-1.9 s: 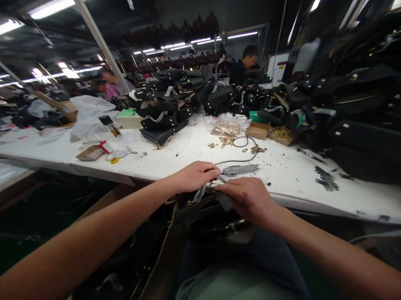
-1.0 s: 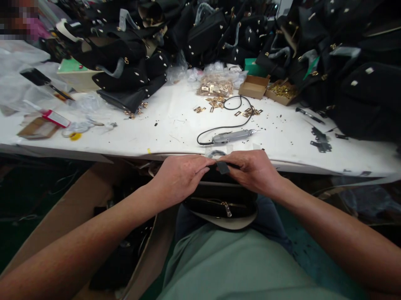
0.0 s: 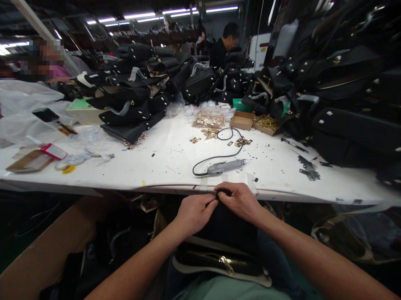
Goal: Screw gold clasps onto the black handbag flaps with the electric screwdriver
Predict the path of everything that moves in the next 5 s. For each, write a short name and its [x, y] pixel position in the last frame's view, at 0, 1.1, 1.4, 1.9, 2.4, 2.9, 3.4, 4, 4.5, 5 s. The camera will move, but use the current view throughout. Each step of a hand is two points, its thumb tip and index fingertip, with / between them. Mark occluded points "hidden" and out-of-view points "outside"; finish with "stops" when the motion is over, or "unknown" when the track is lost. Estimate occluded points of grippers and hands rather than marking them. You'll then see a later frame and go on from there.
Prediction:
black handbag: [224, 240] [218, 207] [218, 204] [218, 203] [215, 200] [216, 199] [216, 194] [216, 193] [216, 194] [215, 202]
gray electric screwdriver: [226, 167] [226, 167] [226, 167] [223, 167] [235, 158] stops
left hand: [216, 202]/[214, 209] [207, 182]/[209, 180] [207, 182]/[209, 177] [208, 180]/[211, 180] stops
right hand: [223, 195]/[214, 194] [231, 157]/[228, 155] [231, 141]/[229, 141] [224, 169]/[220, 163] [231, 142]/[230, 142] [223, 139]/[223, 140] [205, 142]/[205, 139] [213, 136]/[211, 137] [210, 140]/[210, 140] [211, 140]/[210, 140]

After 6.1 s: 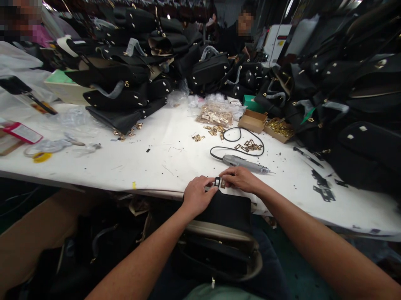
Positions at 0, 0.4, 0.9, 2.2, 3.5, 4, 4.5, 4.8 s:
right hand: [224, 178]/[219, 180] [222, 177]/[217, 172] [230, 188]/[222, 188] [219, 177]/[217, 175] stops

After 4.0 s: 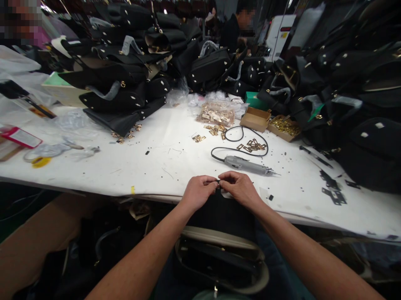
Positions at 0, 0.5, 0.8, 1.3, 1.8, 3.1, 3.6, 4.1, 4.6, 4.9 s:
left hand: [218, 184]/[220, 184] [216, 184]/[218, 184] [216, 184]/[219, 184] [216, 184]/[218, 184] [215, 198]/[219, 195] [215, 196]/[218, 194] [216, 196]/[217, 197] [216, 198]/[217, 198] [216, 198]/[218, 195] [215, 197]/[218, 193]
right hand: [220, 182]/[219, 180] [220, 182]/[219, 178] [220, 181]/[219, 179] [221, 181]/[218, 178] [221, 183]/[217, 177] [222, 188]/[216, 184] stops

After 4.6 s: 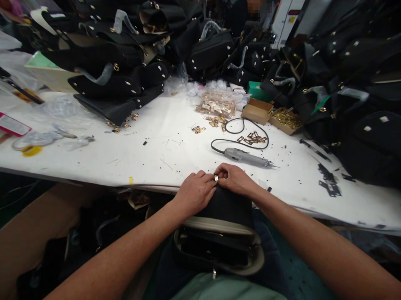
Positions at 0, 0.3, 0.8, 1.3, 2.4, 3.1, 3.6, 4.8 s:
black handbag: [219, 227] [220, 227] [220, 228] [218, 229] [216, 229] [219, 228] [219, 226] [221, 210]
gold clasp backing plate: hidden hidden hidden hidden [231, 174] [216, 176] stops
right hand: [221, 182]/[216, 177] [220, 181]/[217, 176] [219, 179]/[217, 173] [223, 162]/[221, 162] [233, 177]/[229, 171] [217, 176]/[215, 175] [219, 175]/[218, 176] [242, 159]/[241, 154]

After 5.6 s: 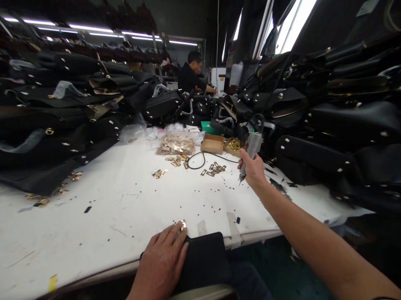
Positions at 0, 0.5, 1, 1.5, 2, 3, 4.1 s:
black handbag: [197, 273] [198, 265] [196, 277] outside outside outside outside
gray electric screwdriver: [250, 154] [257, 150] [245, 160] [204, 197] [200, 198] [200, 199] [191, 190]
left hand: [183, 243]/[189, 230] [183, 244]/[188, 229] [187, 241]/[190, 230] [194, 247]/[190, 233] [189, 244]/[190, 233] stops
right hand: [242, 149]/[244, 153] [247, 145]/[251, 148] [235, 154]/[238, 157] [194, 189]/[199, 192] [191, 192]/[196, 194] [191, 193]/[196, 196] [176, 194]/[182, 193]

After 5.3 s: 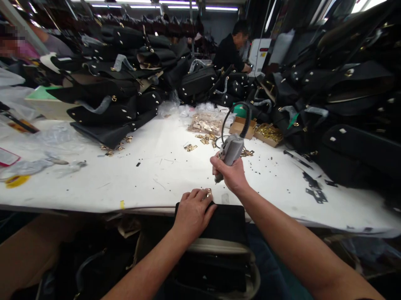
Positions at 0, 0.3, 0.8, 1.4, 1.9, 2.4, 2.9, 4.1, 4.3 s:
black handbag: [214, 244] [215, 235] [222, 225] [223, 225] [217, 246] [216, 249] stops
gray electric screwdriver: [228, 157] [301, 144] [307, 138] [299, 139] [249, 167] [233, 171] stops
right hand: [211, 159]/[214, 162] [284, 138]/[283, 149] [294, 131]/[294, 139] [287, 132]/[289, 138] [243, 154]/[242, 162] [225, 160]/[227, 168] stops

